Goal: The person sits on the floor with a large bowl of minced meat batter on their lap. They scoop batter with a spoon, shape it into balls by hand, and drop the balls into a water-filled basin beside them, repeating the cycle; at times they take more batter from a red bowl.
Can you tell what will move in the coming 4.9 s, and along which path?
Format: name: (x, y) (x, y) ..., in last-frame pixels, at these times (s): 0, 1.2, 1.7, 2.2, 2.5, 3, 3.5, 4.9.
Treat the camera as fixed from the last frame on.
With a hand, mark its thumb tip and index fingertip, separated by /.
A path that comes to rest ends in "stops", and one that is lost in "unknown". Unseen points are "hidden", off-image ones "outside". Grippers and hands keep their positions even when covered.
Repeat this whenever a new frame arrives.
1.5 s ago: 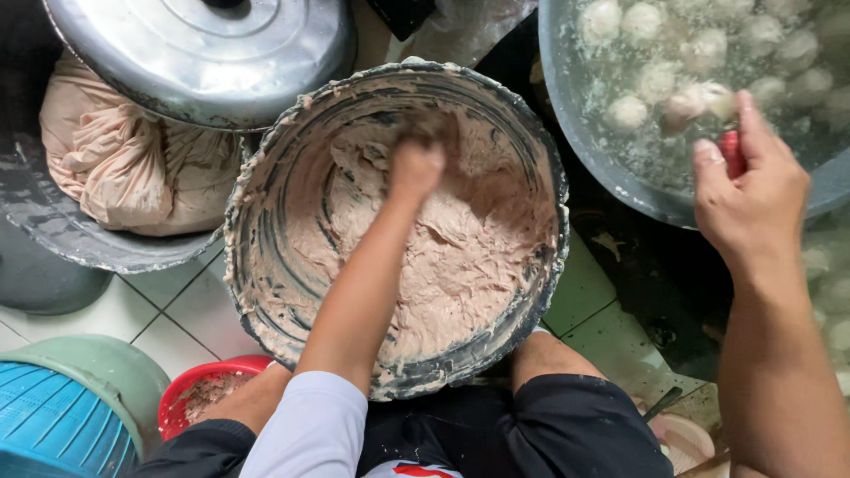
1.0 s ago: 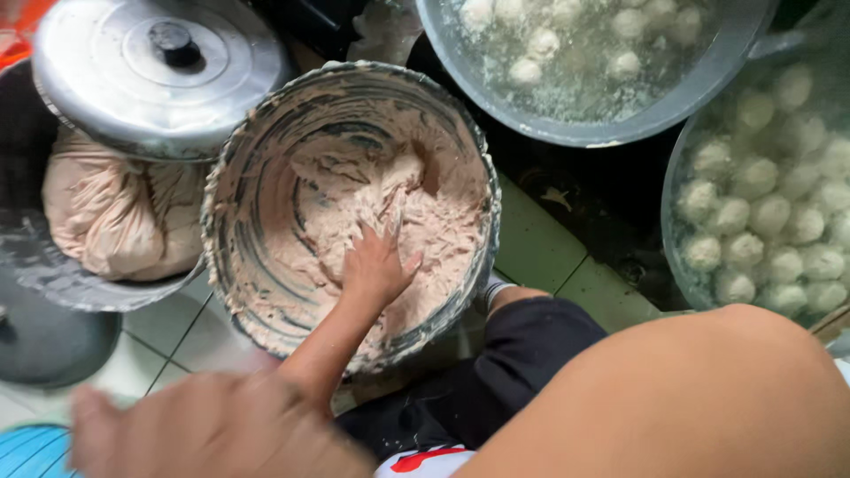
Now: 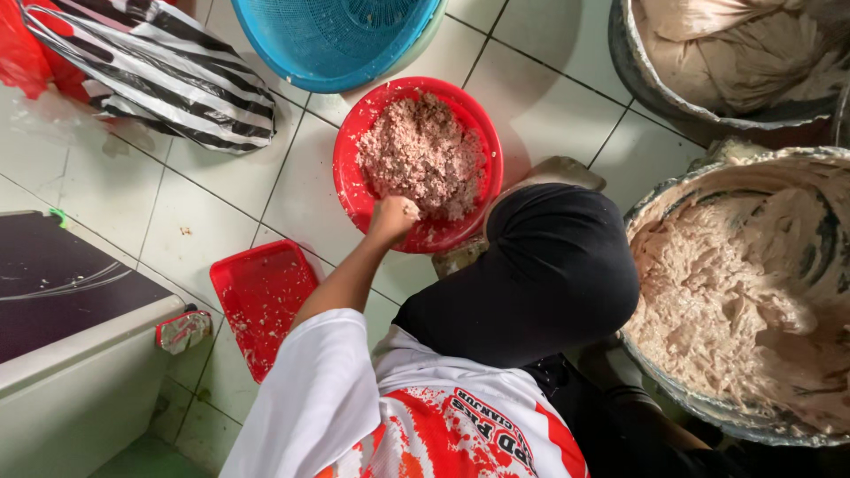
red-handled metal spoon: hidden outside outside outside outside (800, 388) (805, 376) (810, 362)
handful of pink minced meat: (409, 210) (401, 134) outside (833, 343) (791, 321) (772, 320) (786, 342) (754, 312)
left hand: (418, 205)/(419, 203) (411, 132)/(416, 134) outside (824, 374)/(838, 352) (782, 352)/(794, 330) (769, 349)/(780, 327) (784, 367)/(794, 350) (747, 332)/(757, 318)
right hand: (800, 380)/(822, 362) outside outside (823, 390)/(842, 390) (815, 396)/(813, 393) (775, 406)/(784, 392) (774, 381)/(789, 368) (783, 372)/(794, 364)

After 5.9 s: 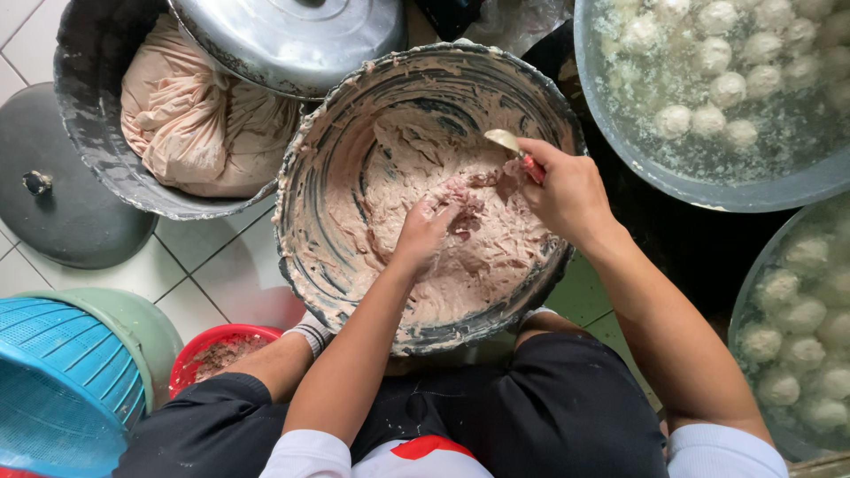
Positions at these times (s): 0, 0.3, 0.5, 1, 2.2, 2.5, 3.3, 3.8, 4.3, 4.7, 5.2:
red-handled metal spoon: (515, 151) (514, 153) (511, 159) (497, 200) (478, 189) (470, 175) (667, 127) (687, 164) (563, 198) (501, 269) (682, 135)
raw meatball: hidden hidden hidden hidden hidden hidden hidden hidden (455, 249) (478, 262) (661, 107)
left hand: (457, 202)/(461, 190) (470, 207)/(473, 191) (473, 211)/(472, 190) (442, 200)/(450, 193) (430, 208)/(456, 191) (464, 228)/(456, 206) (446, 265)/(423, 272) (442, 241)/(421, 242) (475, 257)/(463, 248) (491, 267)/(478, 258) (464, 270)/(442, 257)
right hand: (516, 178)/(515, 143) (513, 169)/(521, 151) (511, 180)/(505, 155) (501, 220)/(497, 201) (485, 207)/(480, 183) (473, 194)/(474, 175) (670, 133)/(677, 133) (695, 177)/(711, 165) (577, 223)/(579, 212) (505, 275)/(491, 250) (674, 149)/(682, 109)

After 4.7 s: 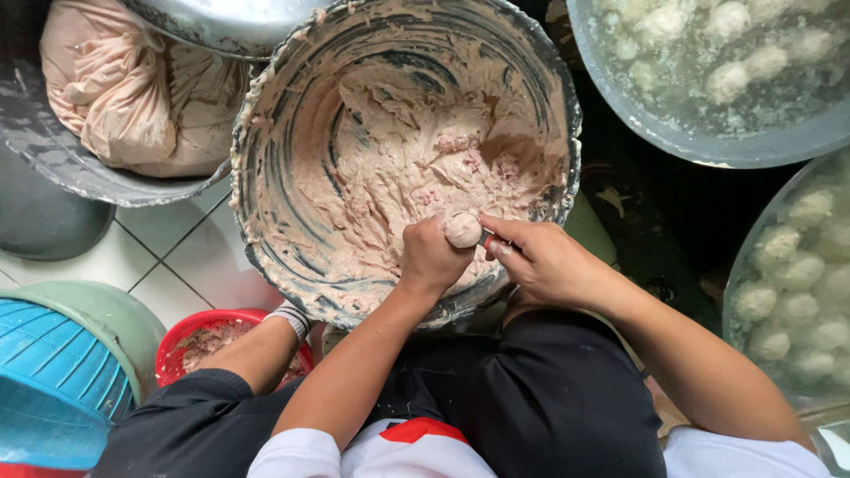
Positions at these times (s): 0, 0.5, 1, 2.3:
red-handled metal spoon: (486, 238) (683, 76) (584, 133) (704, 76)
raw meatball: (462, 230) (661, 43) hidden hidden
left hand: (476, 234)/(463, 225) (449, 237)/(426, 224) (477, 206)/(464, 213) (473, 177)/(462, 170)
right hand: (491, 244)/(474, 218) (673, 93)/(684, 45) (601, 165)/(600, 156) (703, 108)/(724, 78)

